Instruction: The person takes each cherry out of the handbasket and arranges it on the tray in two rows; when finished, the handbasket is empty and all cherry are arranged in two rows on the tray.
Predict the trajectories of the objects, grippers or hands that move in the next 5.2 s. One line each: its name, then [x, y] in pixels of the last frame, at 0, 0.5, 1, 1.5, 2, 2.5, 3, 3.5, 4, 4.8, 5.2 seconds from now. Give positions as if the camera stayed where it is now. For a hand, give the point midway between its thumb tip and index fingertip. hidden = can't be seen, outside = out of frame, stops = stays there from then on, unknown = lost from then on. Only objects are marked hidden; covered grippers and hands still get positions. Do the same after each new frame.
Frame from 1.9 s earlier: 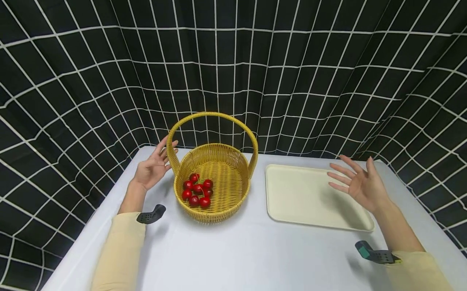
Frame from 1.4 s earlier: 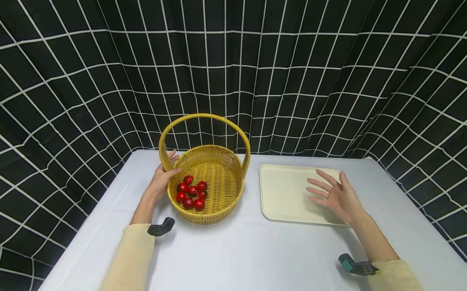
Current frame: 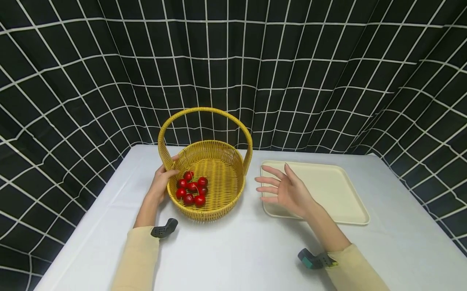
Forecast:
red cherry: [200, 200] [200, 200] [200, 200] [200, 200] [200, 200] [200, 200] [200, 200] [195, 207] [194, 204] [199, 190] [205, 185]
right hand: [278, 166] [258, 159] [238, 154] [221, 160] [207, 173] [202, 180] [196, 186] [190, 195] [192, 204] [200, 192] [207, 185]

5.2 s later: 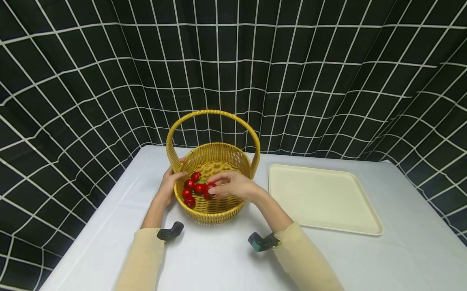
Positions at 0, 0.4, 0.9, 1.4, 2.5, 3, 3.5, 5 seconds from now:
red cherry: [211, 188] [219, 183] [227, 183] [247, 183] [284, 179] stops
right hand: [213, 188] [222, 183] [231, 181] [251, 183] [291, 177] [287, 172] [287, 171] [291, 172]

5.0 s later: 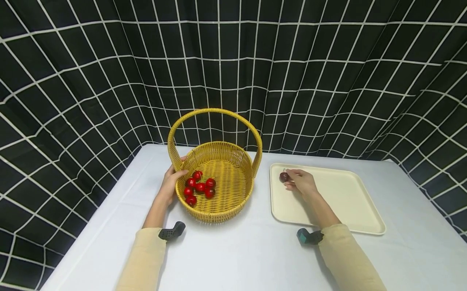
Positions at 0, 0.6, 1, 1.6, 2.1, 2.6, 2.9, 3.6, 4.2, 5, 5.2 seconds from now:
right hand: [293, 172] [300, 170] [304, 162] [295, 159] [282, 163] [260, 168] [247, 168] [227, 166] [215, 171] [207, 184] [207, 187]

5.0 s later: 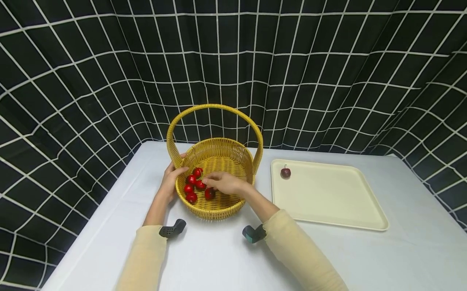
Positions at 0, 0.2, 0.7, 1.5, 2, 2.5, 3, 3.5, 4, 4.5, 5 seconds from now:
red cherry: [209, 193] [209, 193] [209, 194] [209, 186] [218, 178] [227, 176] [252, 168] [272, 165] [288, 162] [298, 165] [301, 173]
right hand: [208, 182] [207, 184] [209, 193] [211, 188] [220, 178] [230, 176] [257, 167] [276, 164] [293, 160] [304, 163] [307, 171]

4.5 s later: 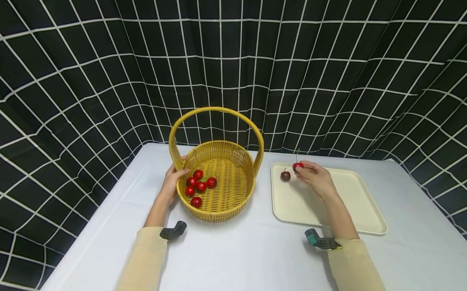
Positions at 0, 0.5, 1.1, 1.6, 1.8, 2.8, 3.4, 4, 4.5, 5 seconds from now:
red cherry: [298, 167] [301, 175] stops
right hand: [304, 166] [307, 174] [308, 174] [308, 175] [309, 175] [319, 172] [325, 170] [335, 155] [330, 148] [326, 145]

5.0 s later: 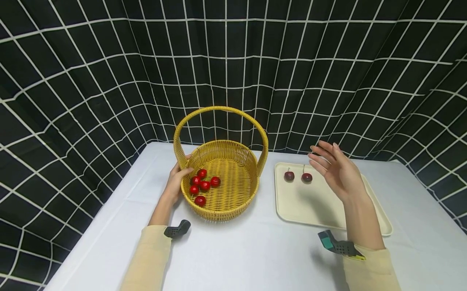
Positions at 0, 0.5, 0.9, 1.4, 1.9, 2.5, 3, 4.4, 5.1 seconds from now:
right hand: [331, 145] [314, 147] [288, 157] [261, 164] [240, 166] [225, 172] [210, 181] [203, 200] [206, 202]

